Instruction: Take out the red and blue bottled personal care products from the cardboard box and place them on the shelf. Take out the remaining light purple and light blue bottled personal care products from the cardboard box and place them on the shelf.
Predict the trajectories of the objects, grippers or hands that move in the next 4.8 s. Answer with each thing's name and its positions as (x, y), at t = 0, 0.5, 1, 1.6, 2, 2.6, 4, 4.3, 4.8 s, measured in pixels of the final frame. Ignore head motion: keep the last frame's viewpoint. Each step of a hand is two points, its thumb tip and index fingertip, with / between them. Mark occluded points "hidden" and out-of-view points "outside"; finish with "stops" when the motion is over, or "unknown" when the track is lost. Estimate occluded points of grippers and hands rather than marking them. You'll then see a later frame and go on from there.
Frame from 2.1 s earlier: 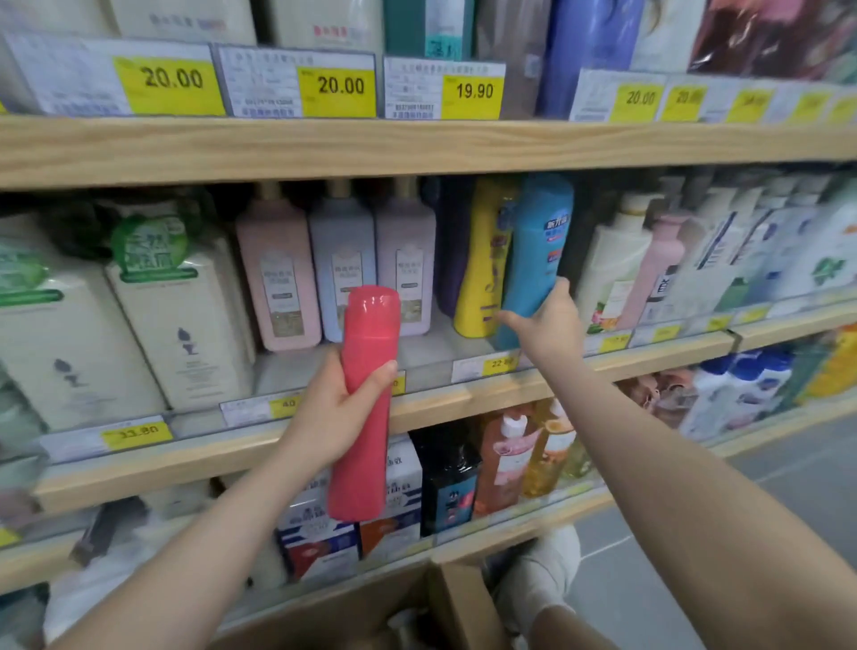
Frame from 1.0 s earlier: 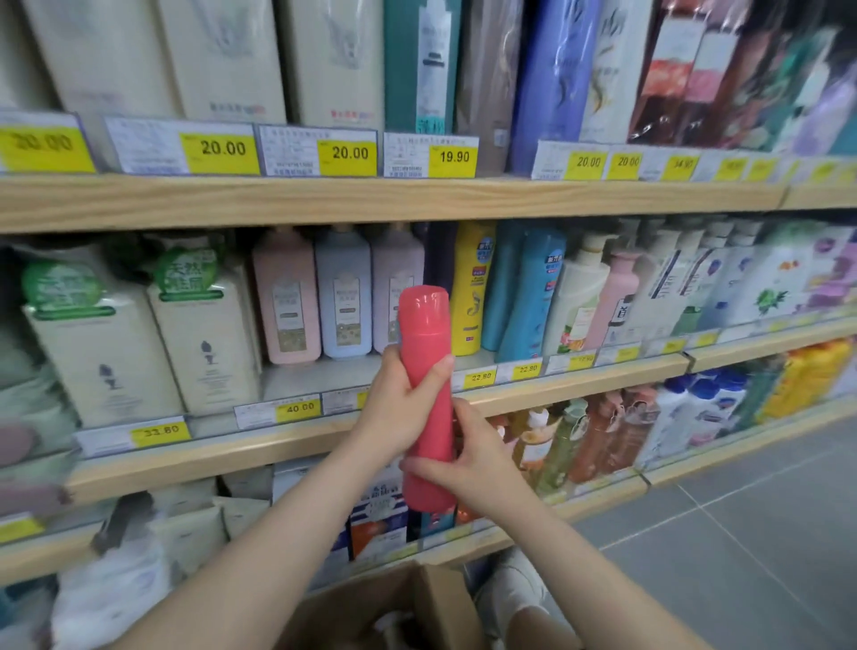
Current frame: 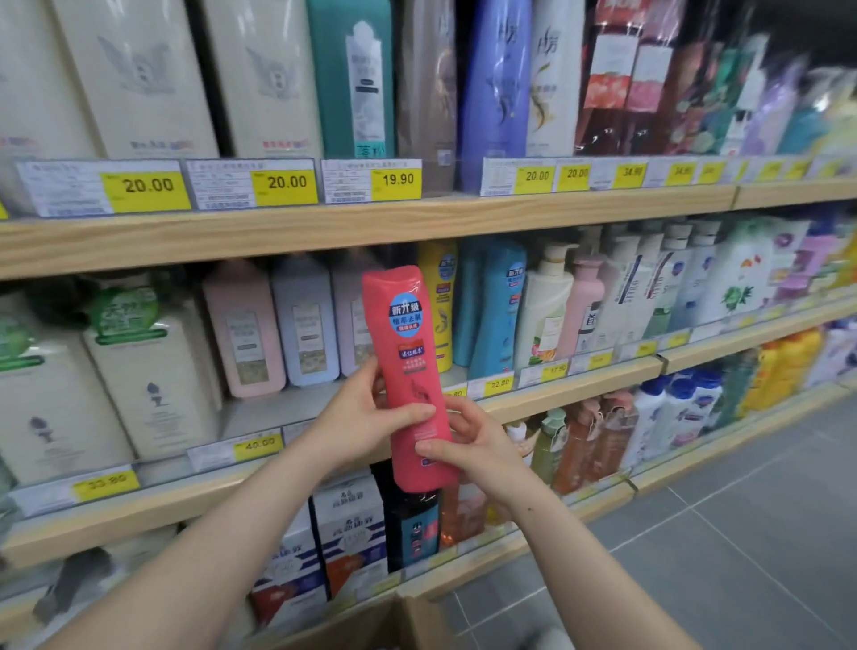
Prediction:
red shampoo bottle: (408, 378) (460, 309) stops
light blue pump bottle: hidden hidden hidden outside outside outside (214, 615) (268, 495) (305, 362)
left hand: (430, 415)/(417, 367) (474, 346)/(456, 303) (469, 346)/(447, 315) (414, 435)/(410, 421) outside outside outside/(260, 557) (292, 605)/(279, 470) (287, 478)/(266, 422)
right hand: (413, 449)/(421, 404) (515, 387)/(517, 361) (514, 393)/(513, 366) (476, 427)/(474, 394) outside/(343, 621) outside (243, 622)/(275, 503) (259, 582)/(298, 466) (305, 424)/(329, 346)

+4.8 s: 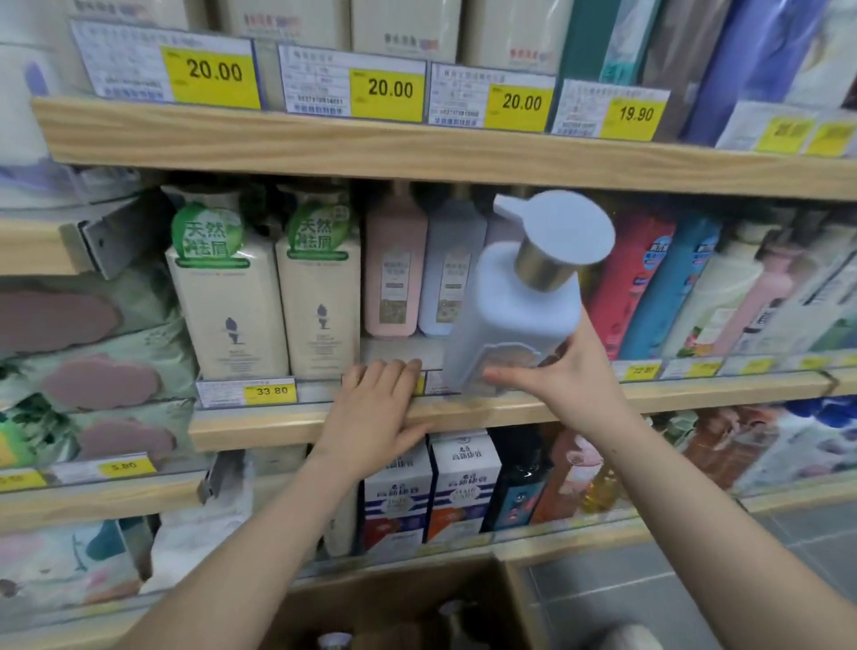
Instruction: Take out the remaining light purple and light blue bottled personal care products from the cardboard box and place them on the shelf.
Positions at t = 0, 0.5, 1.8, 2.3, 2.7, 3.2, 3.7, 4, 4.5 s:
light blue pump bottle: (516, 308) (500, 278) (474, 289) (465, 292) stops
light purple pump bottle: (462, 635) (462, 635) (462, 635) (462, 635) outside outside outside (482, 639) (599, 483)
left hand: (426, 423)/(408, 364) (431, 418)/(405, 370) (425, 424)/(409, 359) (463, 649)/(447, 592) outside outside outside/(451, 601) (501, 624)/(460, 517) (622, 468)/(577, 383)
right hand: (482, 374)/(523, 296) (484, 337)/(513, 255) (486, 336)/(496, 302) (541, 634)/(537, 603) outside/(523, 618) outside/(526, 617) (531, 649)/(523, 616) (510, 616)/(502, 563) (545, 509)/(616, 442)

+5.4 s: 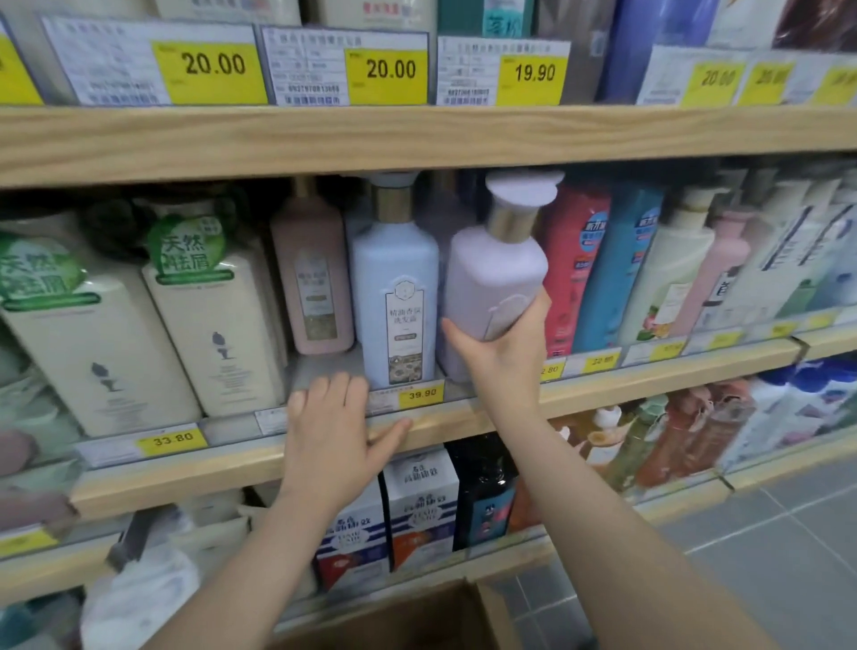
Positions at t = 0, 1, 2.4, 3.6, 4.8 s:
light purple pump bottle: (490, 288) (470, 285) hidden (471, 287) (471, 287)
light purple pump bottle: hidden hidden outside outside (235, 304)
left hand: (404, 413)/(359, 408) (405, 419)/(354, 368) outside outside/(327, 567) (306, 484)/(264, 407)
right hand: (441, 321)/(516, 278) (451, 347)/(493, 312) outside (233, 643)/(347, 448) (253, 352)/(338, 273)

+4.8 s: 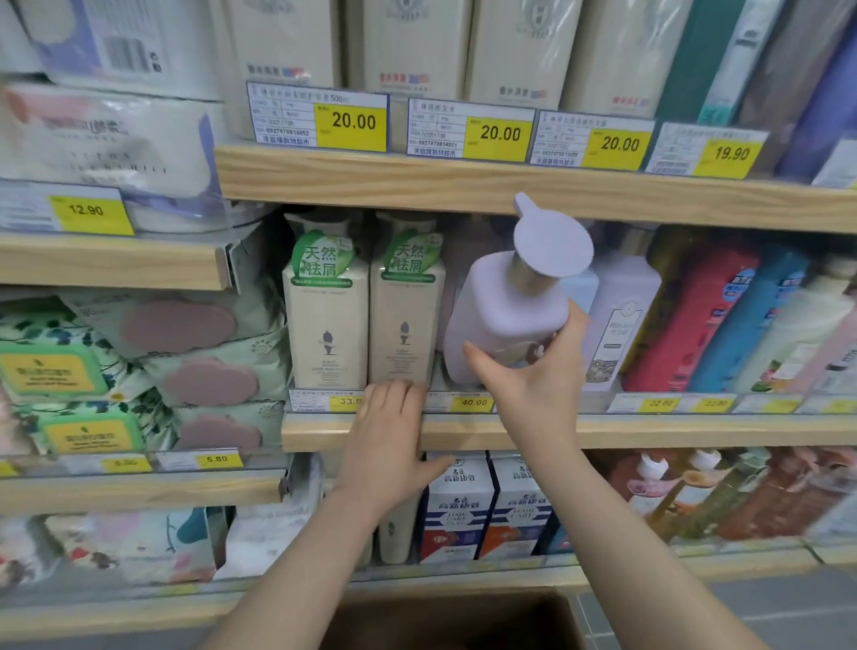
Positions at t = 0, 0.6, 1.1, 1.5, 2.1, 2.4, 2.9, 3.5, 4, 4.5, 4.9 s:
light blue pump bottle: (578, 288) (578, 288) (578, 288) (578, 288) (578, 288) (578, 288) (578, 288) (578, 288) (546, 314) (541, 311) (554, 300)
light purple pump bottle: (506, 308) (478, 315) (467, 310) (470, 308) (470, 302) (470, 302) (470, 302) (470, 302) (482, 305) (477, 304) (469, 310)
left hand: (458, 458)/(426, 389) (462, 465)/(425, 390) (467, 466)/(425, 391) (463, 464)/(427, 384) (366, 369)/(288, 296) (367, 366)/(292, 292) (369, 358)/(297, 288) (386, 357)/(328, 298) (473, 378)/(490, 316) (464, 381)/(487, 314) (549, 332)/(568, 271)
right hand: (469, 343)/(540, 293) (448, 324)/(536, 262) (445, 309)/(497, 252) (451, 322)/(502, 252) (396, 318)/(442, 250) (388, 266)/(436, 227) (398, 309)/(445, 247) (460, 371)/(490, 333) (523, 364)/(575, 328) (511, 362)/(562, 328) (576, 361)/(638, 320)

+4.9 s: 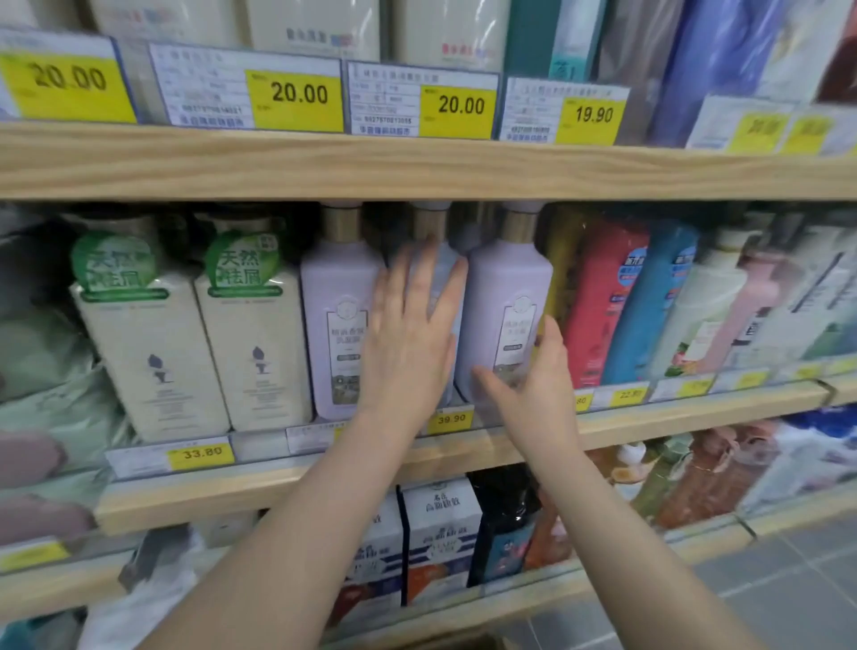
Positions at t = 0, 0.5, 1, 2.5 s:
light blue pump bottle: (435, 302) (427, 305) (426, 308) (429, 320)
left hand: (439, 339)/(448, 266) (451, 326)/(448, 262) (454, 327)/(450, 261) (606, 339)/(585, 273)
right hand: (475, 369)/(538, 315) (474, 366)/(523, 325) (471, 363)/(518, 325) (628, 352)/(664, 337)

